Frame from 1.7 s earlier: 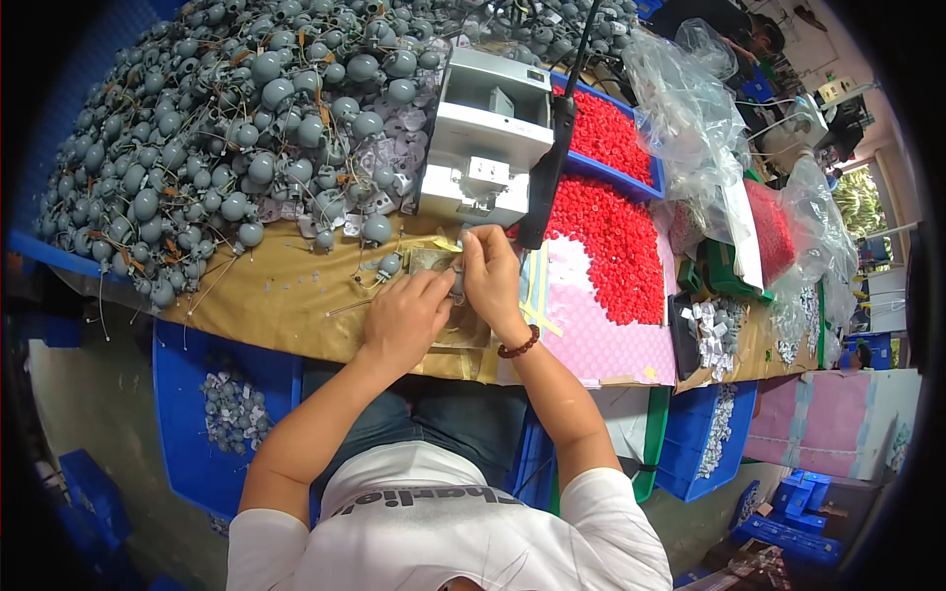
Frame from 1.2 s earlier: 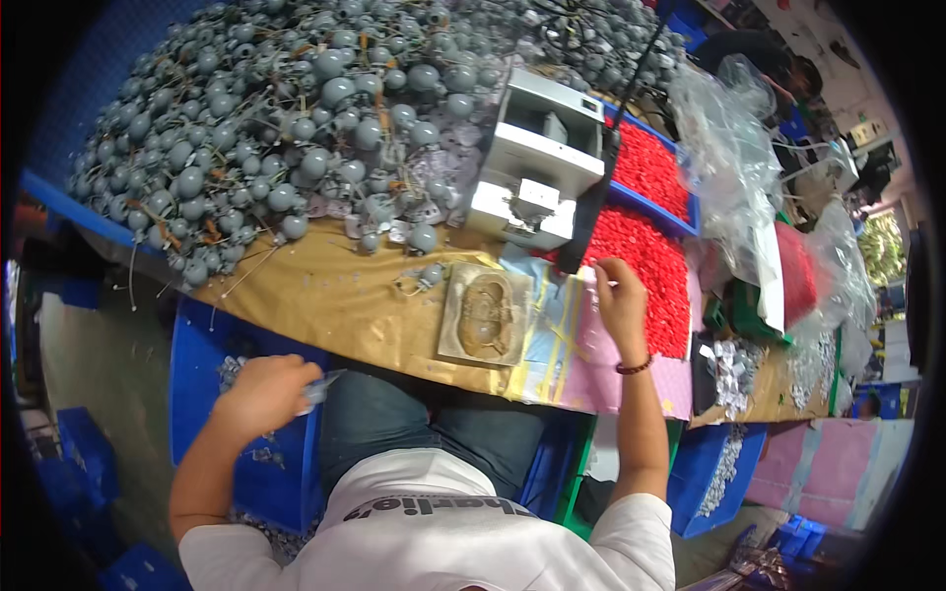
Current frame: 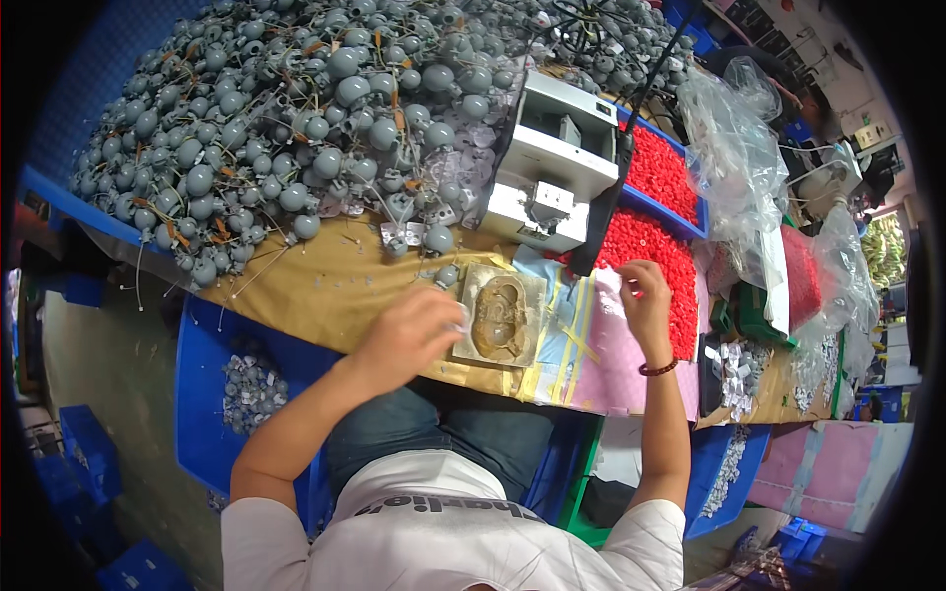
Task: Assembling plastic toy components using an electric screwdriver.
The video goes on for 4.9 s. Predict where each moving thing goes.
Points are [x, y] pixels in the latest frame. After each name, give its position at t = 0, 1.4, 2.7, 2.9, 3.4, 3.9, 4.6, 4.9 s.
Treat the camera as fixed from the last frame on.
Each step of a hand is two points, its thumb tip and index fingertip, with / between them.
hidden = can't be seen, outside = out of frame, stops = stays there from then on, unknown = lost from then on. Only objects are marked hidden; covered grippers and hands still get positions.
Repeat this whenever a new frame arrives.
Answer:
black electric screwdriver: [603, 207] [603, 207] [603, 207] [603, 207] [603, 207] [603, 207] [607, 204] [660, 202]
grey toy figure with string: [445, 276] [505, 338] [543, 320] [548, 317] [546, 303] [511, 299] [509, 314] [508, 310]
small white plastic plate: [463, 318] [502, 309] [501, 302] [502, 308] [501, 307] hidden hidden hidden
left hand: [453, 332]/[452, 316] [491, 349]/[494, 343] [490, 330]/[501, 312] [489, 328]/[499, 312] [483, 332]/[497, 314] [483, 336]/[492, 319] [496, 319]/[503, 294] [495, 318]/[502, 293]
right hand: [624, 284]/[618, 272] [511, 356]/[515, 322] [526, 337]/[512, 309] [544, 338]/[544, 305] [538, 315]/[536, 298] [509, 314]/[509, 287] [594, 224]/[619, 201] [615, 212]/[662, 195]

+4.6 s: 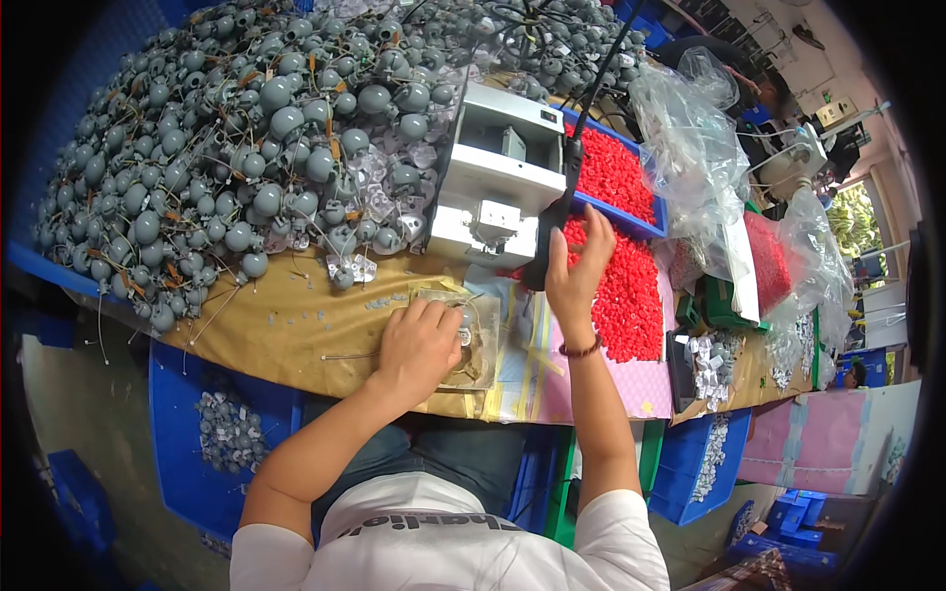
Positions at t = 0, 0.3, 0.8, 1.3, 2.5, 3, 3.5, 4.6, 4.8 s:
black electric screwdriver: [556, 214] [611, 209] [552, 134] [546, 241] [583, 260] [558, 220] stops
left hand: [451, 343]/[455, 317] [451, 342]/[455, 316] [453, 345]/[454, 318] [454, 343]/[452, 319] [454, 342]/[450, 312] [453, 350]/[458, 322] [429, 370]/[432, 350] unknown
right hand: [545, 236]/[569, 211] [564, 224]/[612, 201] [498, 150]/[517, 144] [468, 283]/[512, 205] [507, 277]/[521, 261] [479, 308]/[481, 295] [467, 284]/[464, 280] [355, 297]/[353, 292] [448, 281]/[443, 277]

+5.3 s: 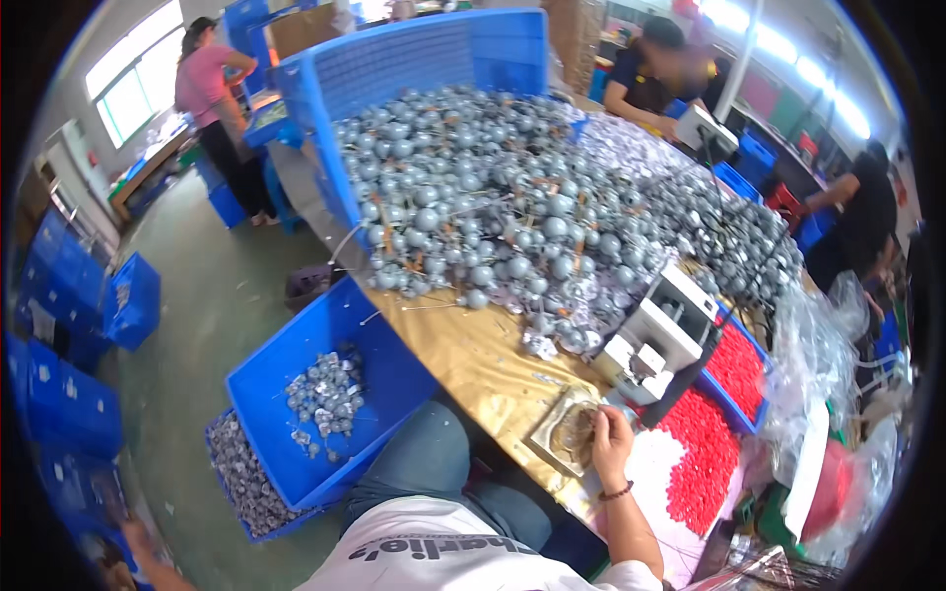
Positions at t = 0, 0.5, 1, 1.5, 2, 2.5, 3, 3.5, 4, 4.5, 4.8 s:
left hand: [215, 468]/[200, 456] [272, 432]/[262, 417] [369, 413]/[373, 392] [477, 395]/[488, 385] [525, 382]/[537, 376] [585, 373]/[601, 365] [673, 508]/[688, 474] [380, 202]/[390, 186] [502, 330]/[515, 321] [580, 350]/[595, 340] [563, 354]/[585, 345]
right hand: [601, 418]/[600, 413] [592, 418]/[592, 413] [591, 417]/[591, 409] outside outside/[642, 572] [546, 506]/[505, 524] [511, 457]/[488, 469] [508, 449]/[505, 450] [512, 466]/[514, 460] [520, 512]/[540, 490] [656, 477]/[665, 466]

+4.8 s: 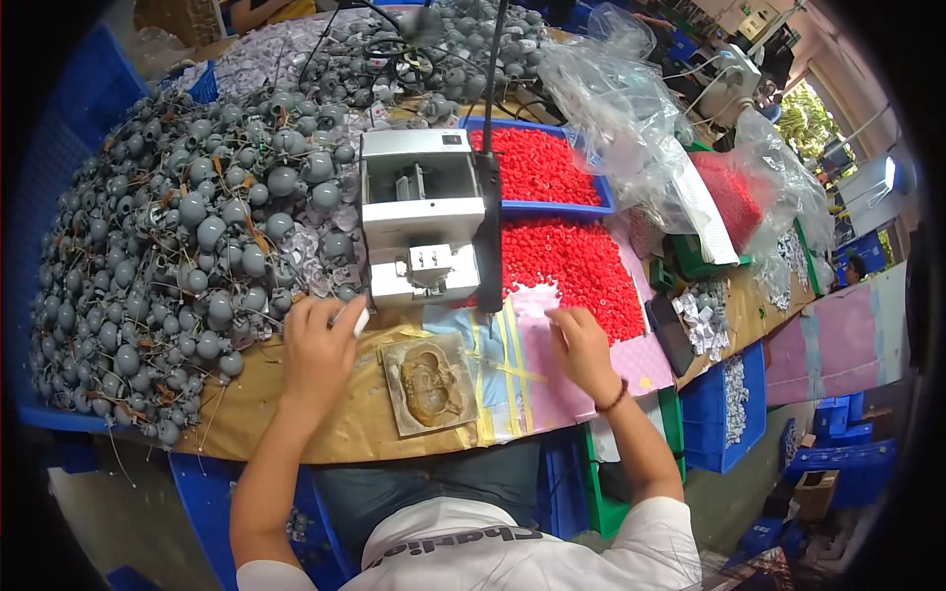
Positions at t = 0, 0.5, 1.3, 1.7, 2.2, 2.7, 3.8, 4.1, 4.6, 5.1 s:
grey toy figure with string: hidden hidden hidden hidden [337, 270] [413, 373] [414, 402] [414, 393] [412, 384] [409, 383]
small white plastic plate: [361, 321] [359, 394] [430, 378] stops
small red plastic ring: hidden hidden [453, 367] [441, 374] [425, 382] hidden hidden hidden hidden hidden
left hand: [342, 335]/[350, 308] [350, 409]/[356, 378] [424, 395]/[417, 374] [364, 357]/[353, 333] [323, 276]/[334, 255] [410, 385]/[409, 350] [425, 413]/[408, 383] [414, 406]/[411, 377] [410, 405]/[427, 380] [416, 399]/[425, 381]
right hand: [549, 337]/[548, 321] [527, 288]/[532, 285] [461, 374]/[463, 361] [438, 390]/[430, 381] [460, 367]/[466, 370] [429, 398]/[406, 342] [444, 394]/[427, 378] [454, 399]/[435, 384] [604, 330]/[606, 323] [491, 387]/[479, 371]

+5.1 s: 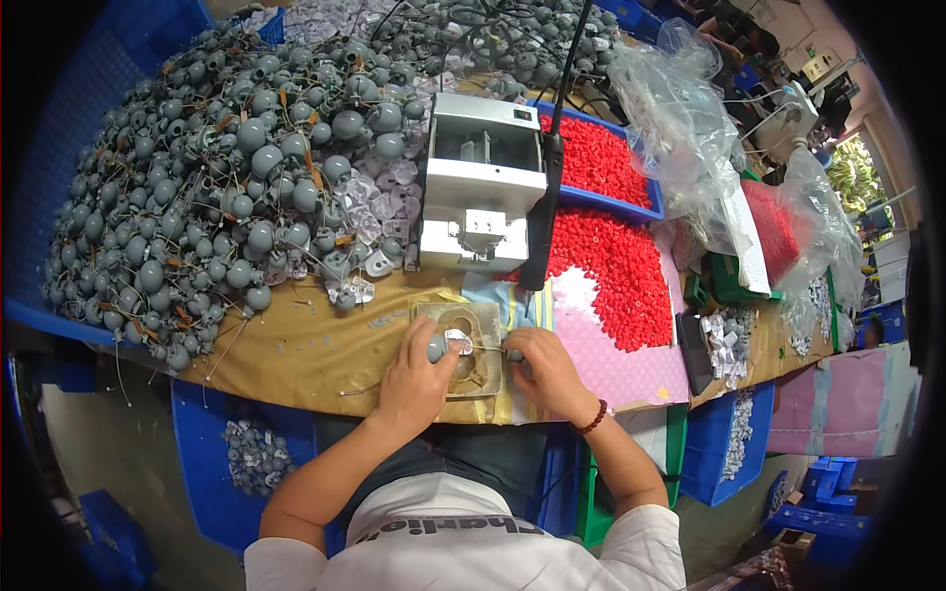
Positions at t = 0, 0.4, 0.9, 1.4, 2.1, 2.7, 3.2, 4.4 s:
black electric screwdriver: [542, 214] [542, 214] [542, 214] [542, 214] [636, 199] [517, 169] [536, 263] [587, 226]
grey toy figure with string: [438, 347] [439, 347] [450, 342] [468, 329] [467, 344] [463, 339] [462, 340] [461, 332]
left hand: [442, 364]/[455, 347] [439, 368]/[457, 349] [448, 366]/[452, 356] [455, 353]/[461, 323] stops
right hand: [517, 366]/[509, 347] [509, 340]/[516, 316] [467, 344]/[476, 322] [486, 317]/[492, 289] [558, 199]/[602, 151] [468, 196]/[494, 144] [464, 301]/[492, 229] [547, 238]/[565, 216]

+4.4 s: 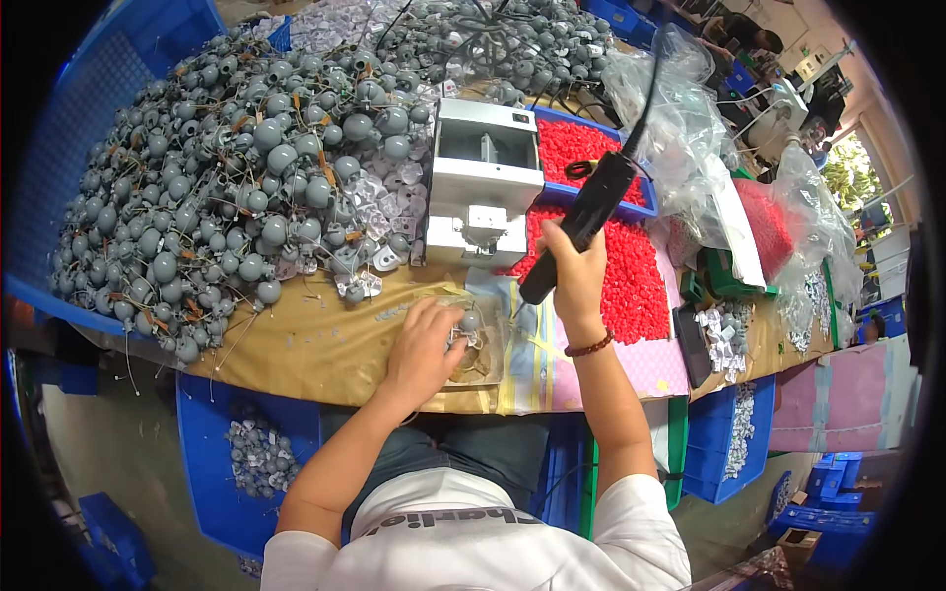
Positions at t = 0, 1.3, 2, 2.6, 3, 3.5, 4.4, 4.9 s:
black electric screwdriver: [581, 222] [538, 210] stops
grey toy figure with string: [464, 325] [289, 463] hidden hidden hidden hidden hidden hidden
grey toy figure with string: hidden hidden hidden hidden hidden hidden [380, 266] [337, 278]
small white plastic plate: hidden hidden hidden [392, 339] [459, 338] stops
left hand: [460, 342]/[457, 316] [287, 469]/[283, 450] [386, 276]/[390, 264] [393, 360]/[398, 343] [462, 347]/[467, 329] [361, 221]/[362, 210] [372, 303]/[380, 274] [332, 316]/[340, 302]
right hand: [543, 233]/[560, 213] [405, 465]/[396, 443] [534, 297]/[539, 291] [544, 311]/[547, 306] [476, 342]/[481, 336] [468, 353]/[465, 335] [408, 266]/[407, 256] [432, 228]/[425, 215]

